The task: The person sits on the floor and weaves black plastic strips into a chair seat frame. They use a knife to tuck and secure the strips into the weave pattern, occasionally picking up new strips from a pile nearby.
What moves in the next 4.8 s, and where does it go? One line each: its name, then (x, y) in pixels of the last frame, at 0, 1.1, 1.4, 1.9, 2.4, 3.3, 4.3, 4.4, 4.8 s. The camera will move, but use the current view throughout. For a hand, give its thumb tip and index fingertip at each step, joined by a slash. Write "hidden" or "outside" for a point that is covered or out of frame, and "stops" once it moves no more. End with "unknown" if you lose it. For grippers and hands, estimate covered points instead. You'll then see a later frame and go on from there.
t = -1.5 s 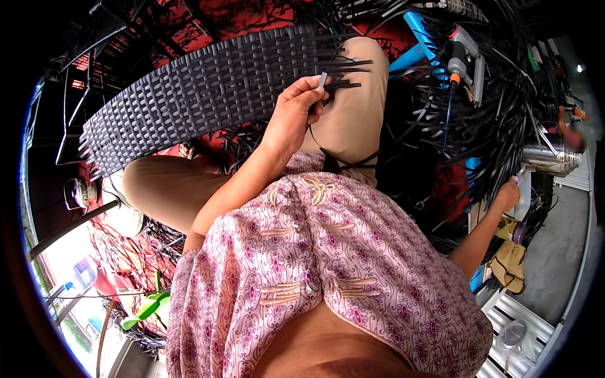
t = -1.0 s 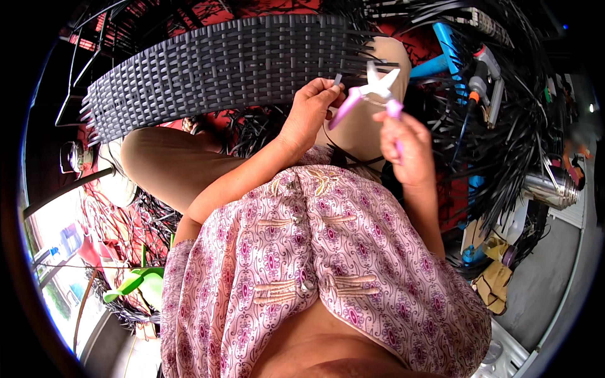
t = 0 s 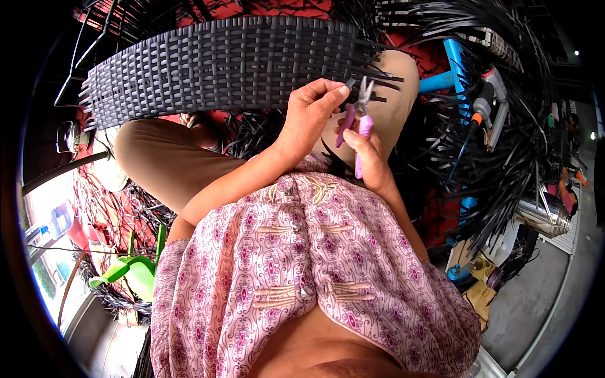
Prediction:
pink-handled snips: (359, 115) (354, 122) (362, 128) (520, 212) (513, 217) (503, 210) stops
metal weaving knife: hidden hidden hidden hidden hidden hidden (486, 266) (497, 228) (294, 113)
black plastic strip: (347, 89) (349, 100) (357, 105) (342, 98) (333, 91) (339, 111) (352, 121) (354, 125) (313, 115)
left hand: (346, 91)/(349, 92) (351, 102)/(352, 102) (353, 107)/(356, 108) (343, 86)/(345, 97) (332, 83)/(338, 85) (340, 91)/(346, 98) (347, 96)/(350, 95) (350, 104)/(352, 105) (307, 116)/(312, 109)
right hand: (348, 131)/(344, 121) (334, 136)/(340, 127) (343, 138)/(344, 136) (517, 197)/(528, 219) (508, 202)/(515, 222) (466, 274)/(468, 273) (488, 274)/(490, 271) (500, 235)/(501, 232) (314, 142)/(319, 136)

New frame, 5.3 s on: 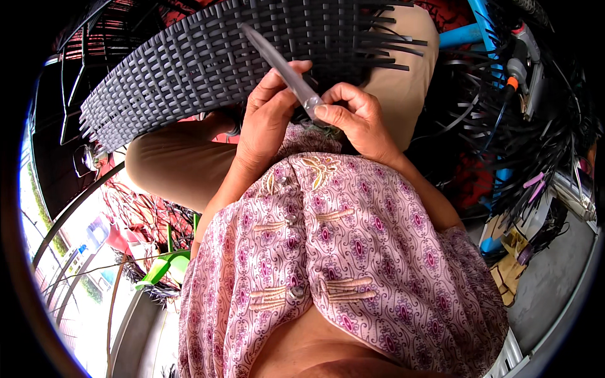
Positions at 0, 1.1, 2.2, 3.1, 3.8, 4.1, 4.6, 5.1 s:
metal weaving knife: (291, 79) (262, 61) (254, 56) (257, 55) (266, 52) (269, 49) (282, 50) (281, 52)
black plastic strip: hidden (384, 37) (357, 44) (356, 44) (354, 43) (351, 42) (355, 44) (345, 45)
left hand: (295, 86)/(305, 67) (277, 60)/(270, 49) (285, 50)/(275, 44) (287, 49)/(274, 42) (291, 43)/(277, 42) (295, 43)/(278, 41) (307, 44)/(289, 43) (307, 46)/(290, 42)
right hand: (318, 109)/(320, 111) (390, 42)/(393, 36) (359, 43)/(361, 44) (359, 43)/(360, 44) (359, 42)/(362, 44) (359, 40)/(361, 44) (362, 41)/(364, 42) (351, 46)/(364, 49)

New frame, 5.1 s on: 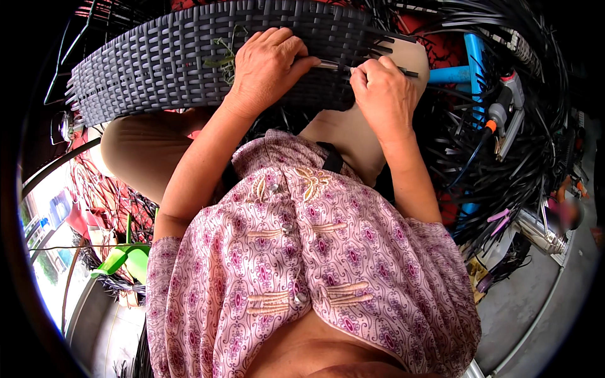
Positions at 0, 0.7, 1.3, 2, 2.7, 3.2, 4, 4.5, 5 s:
black woven chair panel: (219, 57) (221, 59) (213, 67) (215, 67) (212, 69) stops
metal weaving knife: (288, 61) (273, 60) (245, 72) (253, 62) (256, 65) (243, 68) (217, 74) (224, 64) (231, 66)
black plastic strip: (349, 68) (341, 66) (330, 65) (337, 60) (320, 70) (304, 66) (284, 45) (306, 53) (304, 70)
left hand: (315, 61)/(299, 54) (301, 60)/(285, 53) (266, 65)/(253, 61) (275, 58)/(262, 53) (279, 61)/(266, 57) (267, 62)/(254, 58) (234, 66)/(223, 64) (240, 62)/(231, 57) (252, 59)/(242, 55)
right hand: (355, 70)/(366, 75) (351, 75)/(350, 60) (337, 65)/(340, 60) (342, 65)/(342, 60) (327, 72)/(335, 71) (312, 75)/(308, 58) (285, 32)/(289, 29) (310, 53)/(309, 47) (317, 69)/(322, 71)

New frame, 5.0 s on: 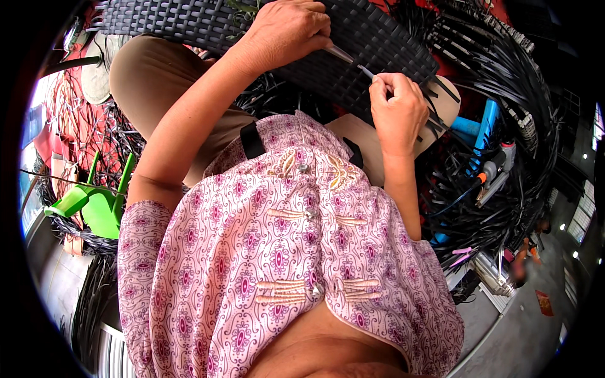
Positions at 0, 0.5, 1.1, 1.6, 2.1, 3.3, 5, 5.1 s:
black woven chair panel: (282, 28) (280, 29) (281, 29) (278, 28) (276, 31) (280, 35) (291, 41) (293, 41)
metal weaving knife: (304, 36) (304, 35) (295, 29) (288, 33) (273, 28) (286, 30) (258, 20) (260, 19)
black plastic strip: (367, 73) (360, 68) (345, 63) (338, 59) (339, 27) (351, 65) (310, 33) (312, 32)
left hand: (330, 40)/(321, 31) (324, 40)/(316, 30) (314, 36)/(303, 25) (304, 37)/(293, 28) (279, 28)/(267, 21) (298, 32)/(289, 20) (253, 16)/(243, 9) (255, 16)/(246, 9)
right hand: (379, 78)/(382, 81) (366, 71)/(372, 73) (352, 68)/(358, 61) (341, 64)/(347, 61) (337, 14)/(345, 16) (357, 56)/(354, 54) (312, 7)/(321, 7) (305, 13)/(312, 10)

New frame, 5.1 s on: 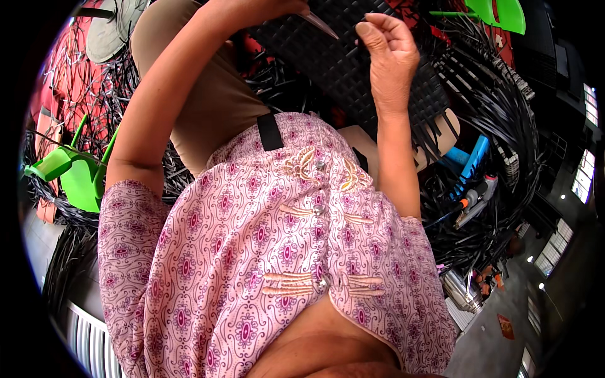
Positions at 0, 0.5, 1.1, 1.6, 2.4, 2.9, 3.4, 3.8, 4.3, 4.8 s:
black woven chair panel: (333, 45) (332, 43) (333, 44) (330, 43) (324, 38) (325, 37) (329, 36) (329, 33) stops
metal weaving knife: (308, 15) (316, 18) (320, 24) (308, 15) (295, 4) (295, 5) (299, 5) (307, 10) (303, 5) (296, 2)
black plastic strip: (357, 43) (350, 58) (351, 55) (335, 35) (340, 16) (347, 32) (349, 49) (335, 35) (323, 22) (315, 14)
left hand: (305, 11)/(297, 1) (314, 15)/(309, 5) (319, 20)/(315, 9) (306, 10)/outside outside outside outside (304, 8)/outside (297, 1)/outside outside
right hand: (357, 25)/(363, 23) (353, 68)/(353, 64) (360, 62)/(363, 64) (337, 44)/(345, 37) outside (349, 23)/(350, 22) (351, 34)/(351, 35) (345, 42)/(349, 42) (329, 26)/(336, 22) (316, 19)/(322, 11)

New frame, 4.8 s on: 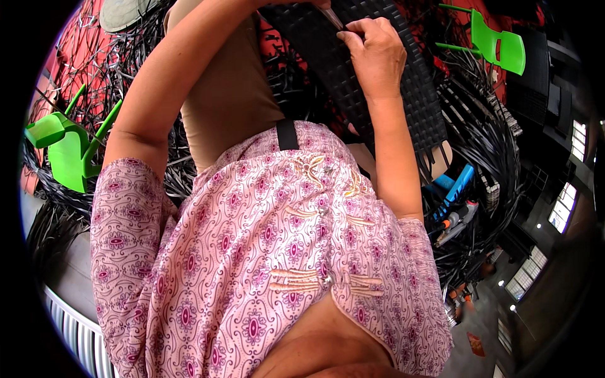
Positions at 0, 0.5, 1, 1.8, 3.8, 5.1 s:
black woven chair panel: (352, 47) (350, 45) (350, 47) (349, 50) (348, 48) (381, 89)
metal weaving knife: (329, 15) (323, 4) (323, 5) (328, 9) hidden (232, 55)
black plastic strip: (342, 30) (355, 27) (356, 44) (341, 28) hidden hidden
left hand: (322, 5)/outside outside outside outside unknown
right hand: (342, 35)/(350, 29) (374, 3)/(376, 2) (365, 28)/(364, 29) (347, 31)/(352, 33) (478, 94)/(487, 96) (482, 121)/(481, 121)

